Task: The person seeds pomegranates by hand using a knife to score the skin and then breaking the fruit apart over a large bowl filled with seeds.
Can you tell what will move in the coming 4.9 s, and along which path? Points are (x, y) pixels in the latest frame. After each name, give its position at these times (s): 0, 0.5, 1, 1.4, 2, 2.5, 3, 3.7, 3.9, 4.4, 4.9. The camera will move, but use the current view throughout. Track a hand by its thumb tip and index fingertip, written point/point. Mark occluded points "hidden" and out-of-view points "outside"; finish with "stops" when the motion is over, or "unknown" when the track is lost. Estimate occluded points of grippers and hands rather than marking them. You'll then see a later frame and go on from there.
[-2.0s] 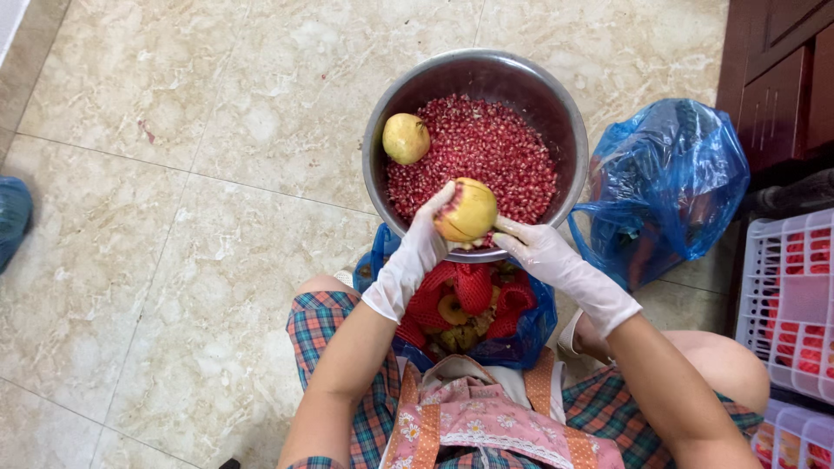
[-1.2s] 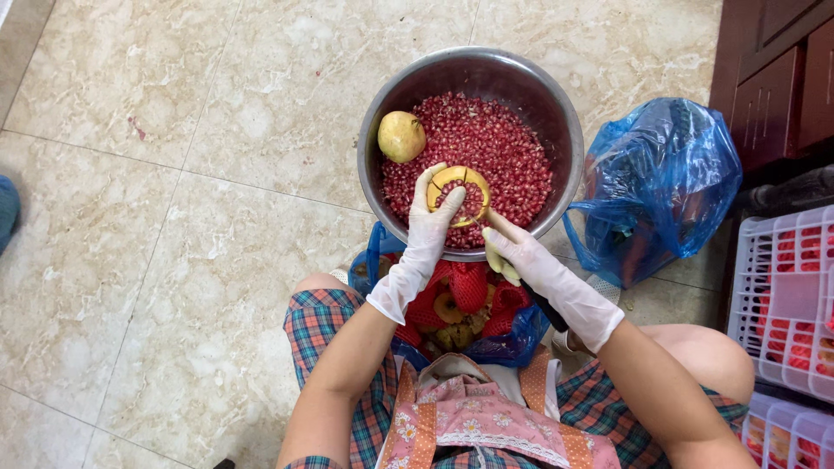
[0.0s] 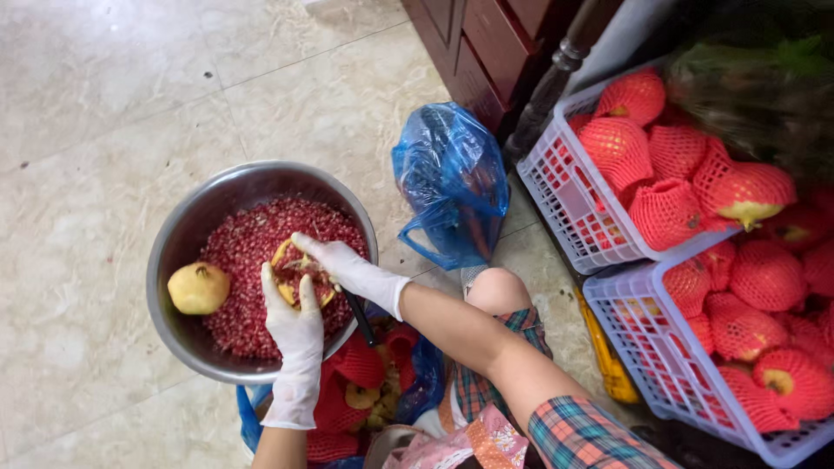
scored yellow-red pomegranate: (304, 272) (298, 267) (278, 257) (295, 256) (308, 249) (310, 245) (306, 248) (308, 242) (309, 240) (310, 233) (304, 232)
black-handled knife: (352, 305) (381, 286) (311, 261) (379, 237) (322, 283) (309, 221) (319, 281) (312, 266) (316, 284) (321, 260) (317, 234)
left hand: (307, 279)/(266, 265) (230, 266)/(262, 252) (274, 247)/(281, 235) (283, 252)/(262, 259) (300, 247)/(314, 247) (288, 246)/(304, 233) (283, 243)/(299, 230) (289, 249)/(298, 232) (288, 245)/(303, 230) (302, 251)/(313, 234) (292, 250)/(304, 233)
right hand: (298, 232)/(294, 255) (324, 244)/(325, 247) (311, 279)/(280, 238) (360, 168)/(345, 178) (351, 307)/(316, 283) (343, 276)/(344, 218) (329, 293)/(332, 291) (339, 295)/(336, 295) (337, 301)/(337, 305) (335, 290)/(334, 291) (338, 282)/(332, 283)

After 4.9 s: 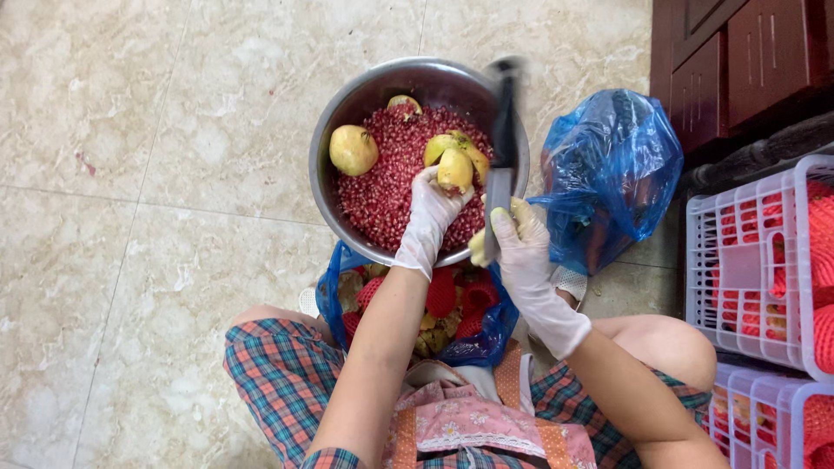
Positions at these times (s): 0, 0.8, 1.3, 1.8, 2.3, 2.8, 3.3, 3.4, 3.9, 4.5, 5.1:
scored yellow-red pomegranate: (456, 162) (450, 164) (450, 174) (446, 175) (440, 176) (429, 171) (431, 166) (434, 166) (429, 165) (434, 164) (443, 150)
black-handled knife: (500, 167) (499, 168) (460, 208) (470, 200) (509, 176) (473, 181) (495, 167) (479, 188) (485, 177) (487, 181) (515, 165)
left hand: (438, 170)/(455, 162) (437, 156)/(446, 154) (426, 175)/(445, 164) (442, 161)/(449, 157) (414, 172)/(431, 163) (409, 167)/(428, 159) (427, 166)/(437, 161) (430, 164)/(440, 160) (430, 167)/(444, 162) (434, 176)/(443, 168) (441, 158)/(445, 154)
right hand: (491, 219)/(480, 217) (504, 209)/(494, 212) (474, 234)/(463, 239) (482, 214)/(475, 217) (481, 215)/(474, 220) (486, 210)/(479, 218) (497, 222)/(486, 225) (478, 225)/(470, 229) (484, 227)/(472, 227) (482, 235)/(471, 232) (516, 216)/(504, 214)

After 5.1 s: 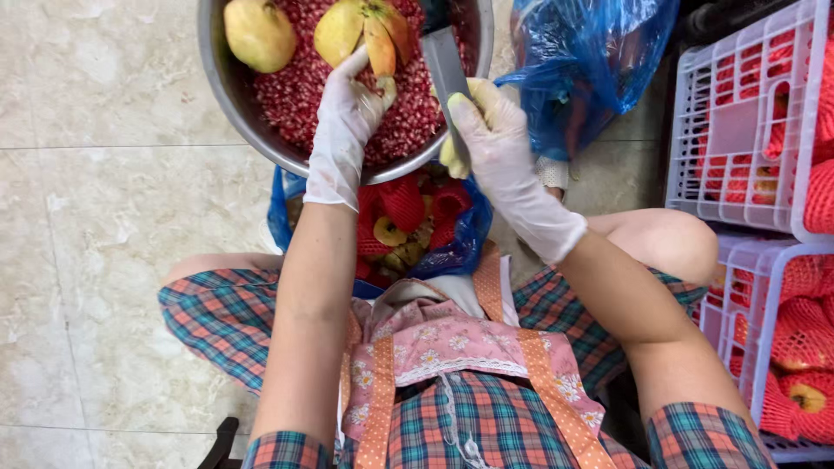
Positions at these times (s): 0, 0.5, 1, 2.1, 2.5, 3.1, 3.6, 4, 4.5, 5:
scored yellow-red pomegranate: (364, 36) (347, 36) (281, 28) (300, 86) (294, 95) (334, 80) (329, 81) (329, 75) (331, 75) (332, 65)
black-handled knife: (440, 42) (411, 71) (364, 40) (364, 40) (364, 40) (385, 69) (281, 104) (307, 122) (293, 109) (303, 128)
left hand: (363, 49)/(369, 41) (346, 24)/(368, 23) (271, 24)/(278, 4) (281, 84)/(291, 75) (267, 93)/(287, 81) (318, 93)/(338, 74) (317, 79)/(331, 65) (315, 66)/(327, 51) (324, 69)/(333, 54) (327, 79)/(338, 61)
right hand: (452, 114)/(439, 113) (435, 113)/(427, 118) (461, 35)/(465, 36) (467, 191)/(476, 192) (512, 128)/(517, 135) (409, 104)/(431, 53) (362, 132)/(360, 153) (350, 145)/(356, 160) (362, 142)/(362, 157) (364, 148)/(363, 163)

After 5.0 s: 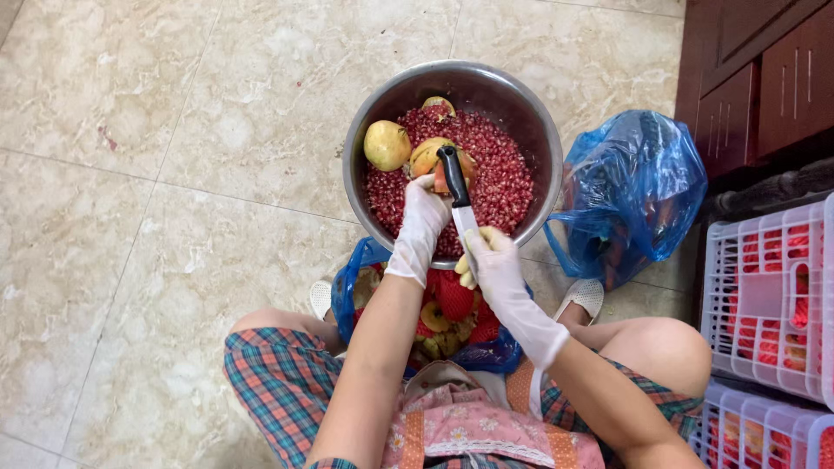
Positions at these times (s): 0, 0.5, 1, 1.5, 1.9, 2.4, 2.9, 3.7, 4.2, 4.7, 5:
black-handled knife: (463, 208) (468, 208) (531, 178) (479, 203) (475, 212) (508, 185) (486, 192) (487, 204) (488, 208) (540, 166) (491, 203)
left hand: (434, 173)/(446, 162) (446, 162)/(448, 157) (425, 169)/(442, 161) (442, 173)/(441, 160) (447, 170)/(459, 164) (443, 173)/(452, 169) (445, 175)/(454, 168) (441, 173)/(449, 166) (444, 157)/(451, 153) (437, 167)/(446, 158) (444, 172)/(445, 167)
right hand: (471, 234)/(463, 246) (482, 217)/(471, 224) (494, 220)/(480, 222) (480, 226)/(467, 234) (476, 227)/(466, 230) (485, 231)/(479, 232) (490, 229)/(481, 226) (488, 233)/(479, 235) (492, 219)/(482, 220) (515, 213)/(501, 212) (491, 226)/(483, 230)

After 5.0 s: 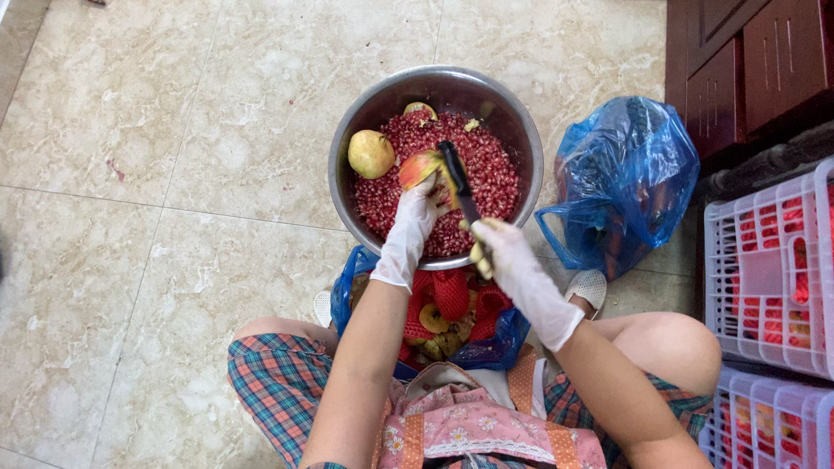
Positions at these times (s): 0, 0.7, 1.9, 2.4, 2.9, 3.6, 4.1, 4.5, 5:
scored yellow-red pomegranate: (427, 176) (439, 181) (429, 175) (438, 170) (441, 170) (440, 161) (426, 161) (430, 200) (464, 259)
black-handled knife: (467, 201) (452, 212) (455, 211) (471, 202) (489, 192) (471, 204) (521, 152) (589, 196) (537, 210)
left hand: (431, 175)/(432, 170) (431, 168)/(448, 165) (431, 173)/(442, 168) (438, 182)/(447, 170) (411, 175)/(424, 142) (420, 152)/(422, 142) (421, 160)/(414, 136) (407, 180)/(435, 179) (450, 224)/(461, 215)
right hand: (477, 224)/(469, 229) (466, 229)/(459, 227) (468, 236)/(460, 241) (482, 222)/(475, 226) (502, 216)/(494, 219) (489, 210)/(471, 213) (509, 201)/(498, 197) (511, 200)/(521, 192) (480, 217)/(479, 206)

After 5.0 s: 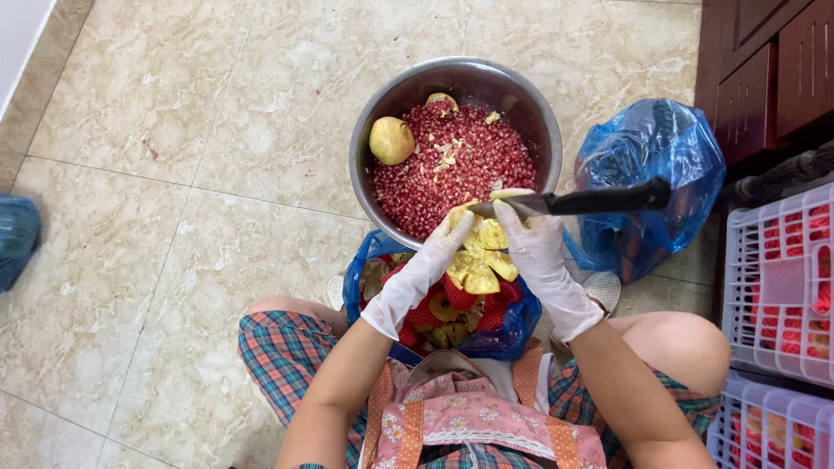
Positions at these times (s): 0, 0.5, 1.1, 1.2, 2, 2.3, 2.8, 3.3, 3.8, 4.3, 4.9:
scored yellow-red pomegranate: (480, 250) (479, 246) (479, 242) (480, 240) (471, 238) (475, 241) (476, 243) (483, 248) (488, 277) (433, 295) (438, 297)
black-handled knife: (558, 205) (540, 238) (511, 179) (507, 179) (504, 188) (505, 185) (507, 183) (514, 177) (525, 178) (587, 182) (576, 222)
left hand: (468, 214)/(480, 207) (455, 199)/(468, 215) (460, 199)/(471, 205) (457, 196)/(471, 195) (451, 190)/(462, 199) (457, 190)/(469, 199) (458, 194)/(470, 200) (462, 197)/(476, 203) (462, 232)/(462, 240) (469, 310)/(457, 291) (467, 167)/(454, 149)
right hand: (498, 208)/(498, 198) (492, 218)/(491, 207) (483, 194)/(485, 194) (483, 194)/(484, 198) (469, 210)/(474, 191) (482, 197)/(481, 196) (481, 200)/(478, 189) (483, 205)/(484, 195) (501, 191)/(503, 185) (565, 182)/(540, 177) (538, 213)/(528, 197)

